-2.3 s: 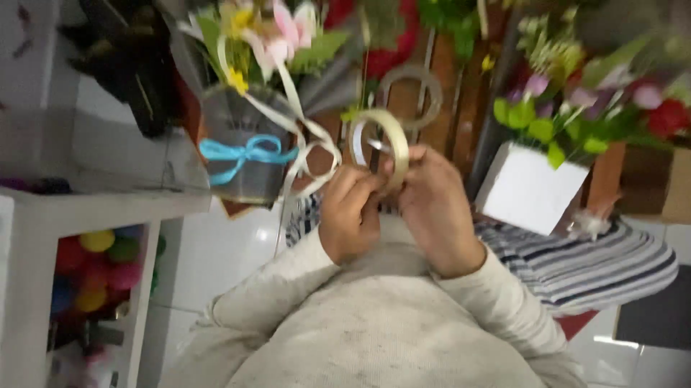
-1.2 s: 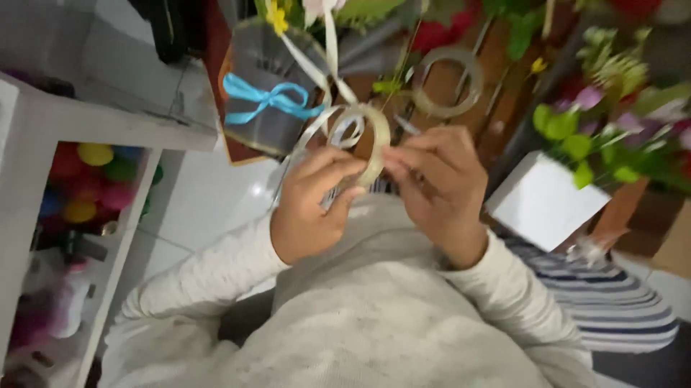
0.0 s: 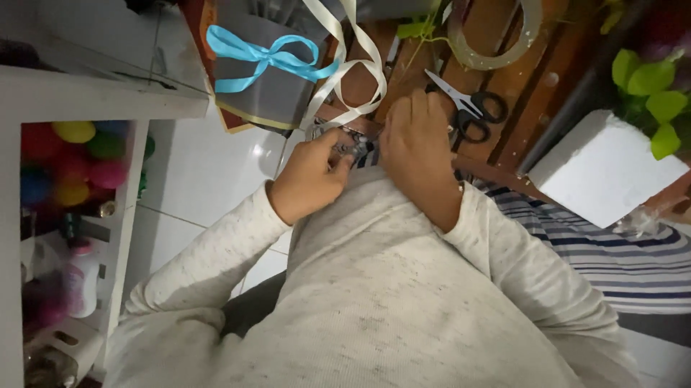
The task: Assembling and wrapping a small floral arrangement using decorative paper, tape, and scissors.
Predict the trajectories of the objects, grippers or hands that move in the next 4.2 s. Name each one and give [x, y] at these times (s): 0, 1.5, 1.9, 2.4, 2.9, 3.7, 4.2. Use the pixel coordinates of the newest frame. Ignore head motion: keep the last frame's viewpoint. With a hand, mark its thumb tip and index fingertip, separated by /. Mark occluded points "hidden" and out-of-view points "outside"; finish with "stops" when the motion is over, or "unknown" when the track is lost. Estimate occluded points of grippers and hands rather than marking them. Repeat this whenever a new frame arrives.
roll of clear tape: [337, 151] [324, 178] [323, 179] [321, 184] [323, 185] [321, 188] [325, 170]
black-handled scissors: [470, 107] [466, 91] [471, 89] [444, 65] [454, 111] [396, 182] [464, 158]
left hand: [346, 156]/[351, 149] [328, 170]/[349, 159] [328, 171]/[348, 162] [325, 175]/[343, 168] [330, 174]/[344, 170] [332, 173]/[340, 169] [300, 186]/[347, 143]
right hand: [389, 113]/[391, 126] [483, 125]/[476, 94] [375, 126]/[402, 123] [429, 106]/[433, 97] [471, 144]/[472, 126] [395, 190]/[413, 199] [470, 169]/[477, 159]

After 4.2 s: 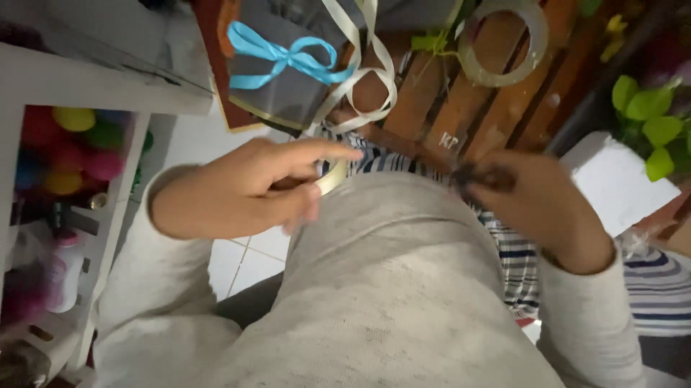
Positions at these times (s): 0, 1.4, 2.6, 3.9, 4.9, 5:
roll of clear tape: [329, 178] [366, 100] stops
black-handled scissors: [466, 178] [473, 110] stops
flower arrangement on white foam with grey paper: [642, 140] [642, 140] outside outside outside outside
left hand: [309, 192]/[358, 154] [476, 63]/[482, 44] [571, 202]/[556, 121] [558, 178]/[552, 153] [594, 208]/[591, 175] [612, 214]/[601, 168]
right hand: [472, 188]/[479, 179] [388, 161]/[385, 148] [671, 240]/[664, 244] [612, 229]/[600, 230] outside outside

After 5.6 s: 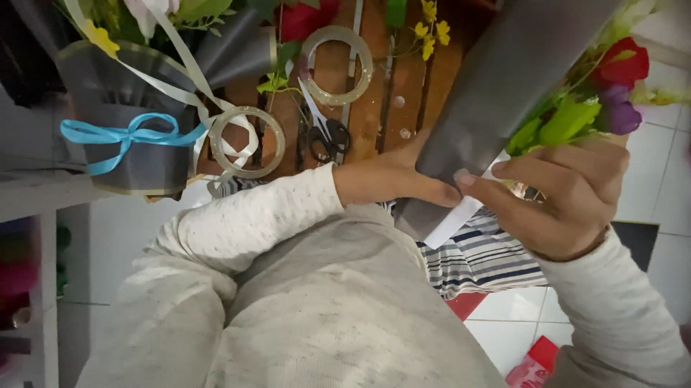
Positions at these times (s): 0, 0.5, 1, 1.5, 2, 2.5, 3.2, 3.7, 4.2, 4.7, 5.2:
flower arrangement on white foam with grey paper: [529, 113] [535, 109] [526, 124] [538, 131] [540, 112] [508, 100] [462, 73] [484, 80] [521, 39] [534, 43] [501, 71]
left hand: [447, 197]/[466, 136] [444, 205]/[445, 112] [442, 195]/[443, 107] [441, 199]/[449, 109] [443, 187]/[448, 96] [418, 169]/[439, 117] [382, 138]/[387, 91] [374, 104]/[375, 71] [439, 125]/[421, 77] [456, 127]/[435, 81] [441, 132]/[415, 95]
right hand: [466, 163]/[496, 173] [481, 191]/[468, 184] [489, 205]/[464, 181] [472, 195]/[470, 192] [474, 183]/[457, 144] [502, 188]/[555, 159] [415, 170]/[441, 128] [444, 168]/[509, 115] [489, 134]/[556, 94] [497, 146]/[551, 112] [474, 149]/[538, 126]

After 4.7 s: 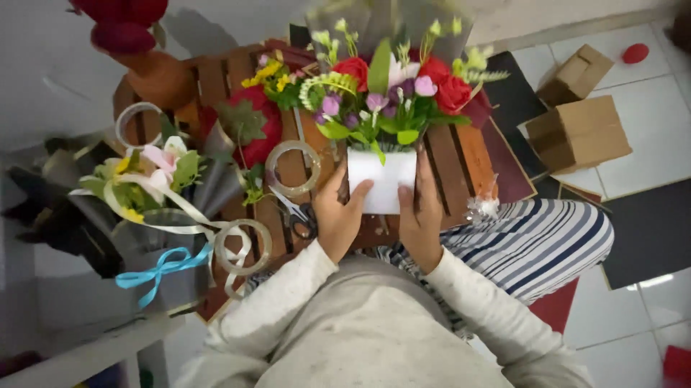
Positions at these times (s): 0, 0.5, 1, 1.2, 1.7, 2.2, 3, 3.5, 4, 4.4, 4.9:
roll of clear tape: [243, 247] [243, 247] [243, 247] [240, 227] [252, 236] [278, 246] [275, 245] [292, 247] [299, 246] stops
flower arrangement on white foam with grey paper: [389, 113] [383, 134] [372, 151] stops
left hand: [370, 181]/[350, 154] [363, 188]/[342, 167] [324, 239]/[307, 204] [265, 266]/[254, 238] [256, 266]/[254, 255] [243, 289]/[245, 274] [239, 283]/[239, 266] [245, 276]/[261, 273] [245, 287]/[265, 268] [254, 282]/[265, 282] [250, 278]/[260, 283]
right hand: [403, 184]/[426, 149] [397, 191]/[430, 159] [371, 230]/[392, 187] [318, 241]/[309, 219] [267, 251]/[239, 227] [267, 269]/[260, 259] [274, 260]/[253, 258] [290, 252]/[278, 246] [304, 226]/[285, 231] stops

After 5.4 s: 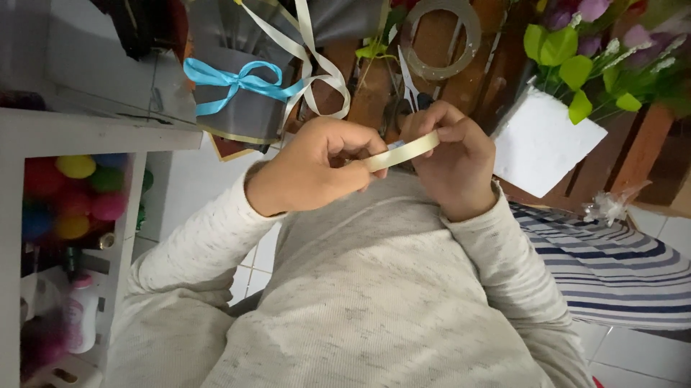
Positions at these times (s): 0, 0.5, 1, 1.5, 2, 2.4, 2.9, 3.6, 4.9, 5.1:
roll of clear tape: [401, 150] [387, 113] [392, 86] [399, 93] [400, 98] [401, 97] [410, 130] [419, 149] [441, 175] [429, 171]
left hand: [363, 174]/[381, 183] [367, 119]/[394, 114] [376, 103]/[405, 82] [399, 115]/[422, 97] [395, 110]/[421, 96] [392, 112]/[409, 106] [425, 136]/[420, 126] [377, 96]/[391, 133] [384, 179]/[411, 201] [372, 168]/[392, 188]
right hand: [440, 139]/[425, 136] [436, 124]/[444, 79] [398, 137]/[398, 130] [415, 134]/[399, 138] [418, 137]/[400, 139] [430, 120]/[405, 135] [428, 134]/[418, 171] [458, 179]/[426, 166] [465, 185]/[447, 177] [470, 185]/[444, 185]

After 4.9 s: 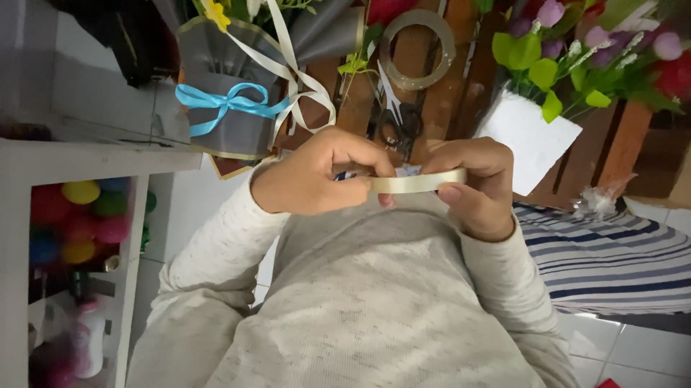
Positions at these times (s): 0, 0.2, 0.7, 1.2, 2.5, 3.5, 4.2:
roll of clear tape: [416, 180] [403, 177] [399, 169] [399, 172] [406, 162] [401, 152] [405, 160]
left hand: [363, 187]/[388, 206] [353, 178]/[371, 195] [408, 179]/[392, 184] [365, 173]/[366, 182] [376, 167]/[367, 179] [402, 163]/[388, 173] [358, 152]/[359, 170]
right hand: [439, 189]/[424, 182] [441, 188]/[419, 189] [411, 171]/[420, 189] [436, 184]/[417, 188] [440, 169]/[421, 175] [425, 151]/[404, 167] [439, 174]/[423, 176]

